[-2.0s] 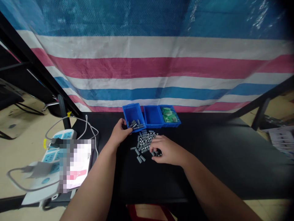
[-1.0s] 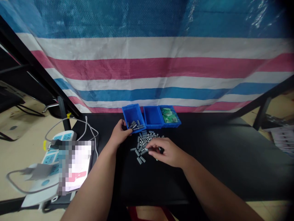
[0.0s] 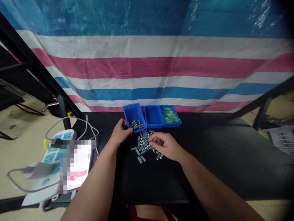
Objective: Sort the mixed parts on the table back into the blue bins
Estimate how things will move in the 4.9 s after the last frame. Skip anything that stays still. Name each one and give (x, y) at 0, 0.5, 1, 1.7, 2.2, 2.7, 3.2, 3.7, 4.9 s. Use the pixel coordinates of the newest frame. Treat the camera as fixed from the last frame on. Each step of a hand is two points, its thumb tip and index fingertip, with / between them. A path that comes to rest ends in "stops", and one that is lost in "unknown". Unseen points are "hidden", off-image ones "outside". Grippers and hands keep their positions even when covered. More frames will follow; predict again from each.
left hand: (133, 129)/(126, 126) (135, 127)/(127, 126) (135, 126)/(127, 126) (129, 121)/(125, 123) stops
right hand: (151, 143)/(150, 143) (153, 144)/(150, 142) (156, 141)/(153, 140) (155, 144)/(153, 144) (151, 142)/(149, 142) (147, 142)/(146, 140) (149, 138)/(147, 136) (159, 142)/(156, 143) (152, 144)/(152, 142)

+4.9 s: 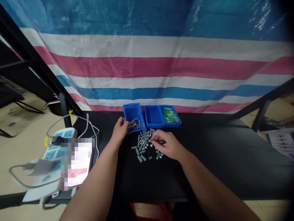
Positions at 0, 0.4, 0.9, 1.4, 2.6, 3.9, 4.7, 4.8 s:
right hand: (153, 143)/(152, 141) (151, 144)/(151, 141) (149, 142)/(149, 124) (148, 146)/(145, 143) (144, 153)/(143, 150) (146, 145)/(144, 129) (155, 149)/(152, 147) (152, 151)/(148, 148)

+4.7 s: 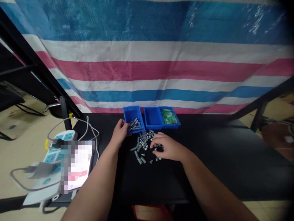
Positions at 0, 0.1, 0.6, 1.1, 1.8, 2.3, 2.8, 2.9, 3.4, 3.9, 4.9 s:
right hand: (154, 150)/(151, 149) (151, 153)/(148, 150) (144, 150)/(139, 149) (148, 151)/(146, 150) (147, 143)/(145, 141) (152, 140)/(150, 141) (149, 148)/(145, 147) (149, 148)/(144, 147) (148, 147)/(145, 144) (146, 143)/(145, 125) (143, 148)/(137, 145)

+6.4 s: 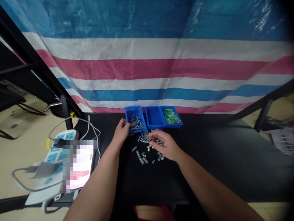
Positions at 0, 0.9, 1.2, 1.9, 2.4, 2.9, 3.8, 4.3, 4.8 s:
right hand: (150, 142)/(148, 137) (148, 144)/(145, 141) (145, 143)/(138, 137) (146, 143)/(145, 142) (147, 140)/(150, 125) (154, 139)/(150, 139) (150, 139)/(147, 137) (147, 140)/(146, 124) (151, 138)/(149, 137)

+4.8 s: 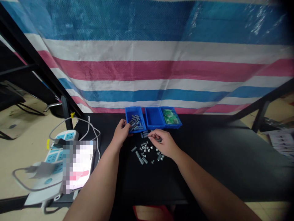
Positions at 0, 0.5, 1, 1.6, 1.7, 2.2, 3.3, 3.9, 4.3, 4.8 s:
blue bin with grey metal sleeves: (136, 120) (136, 120) (136, 120) (135, 120) (136, 120) (136, 120) (136, 120) (133, 118) (131, 118) (129, 118)
left hand: (131, 125)/(128, 125) (131, 125)/(128, 125) (131, 125)/(128, 125) (132, 125)/(128, 125) (132, 125)/(128, 125) (132, 125)/(128, 125) (131, 128)/(126, 126) (132, 128)/(124, 117) (130, 129)/(127, 119) (130, 130)/(126, 120)
right hand: (151, 138)/(148, 137) (152, 138)/(147, 135) (149, 138)/(146, 138) (147, 142)/(145, 128) (147, 143)/(146, 125) (152, 137)/(150, 138) (148, 137)/(145, 138) (150, 135)/(145, 131) (149, 138)/(143, 134) (151, 134)/(147, 135)

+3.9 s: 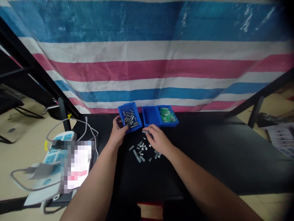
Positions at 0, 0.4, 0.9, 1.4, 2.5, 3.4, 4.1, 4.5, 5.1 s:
left hand: (129, 128)/(121, 117) (127, 129)/(124, 119) (127, 130)/(123, 120) (128, 128)/(124, 120) (130, 121)/(127, 121) stops
right hand: (147, 133)/(142, 130) (146, 137)/(140, 133) (147, 133)/(144, 133) (147, 134)/(146, 135) (149, 138)/(147, 138) (133, 152)/(132, 152) (142, 138)/(141, 129) (148, 137)/(147, 138) (142, 154)/(135, 150)

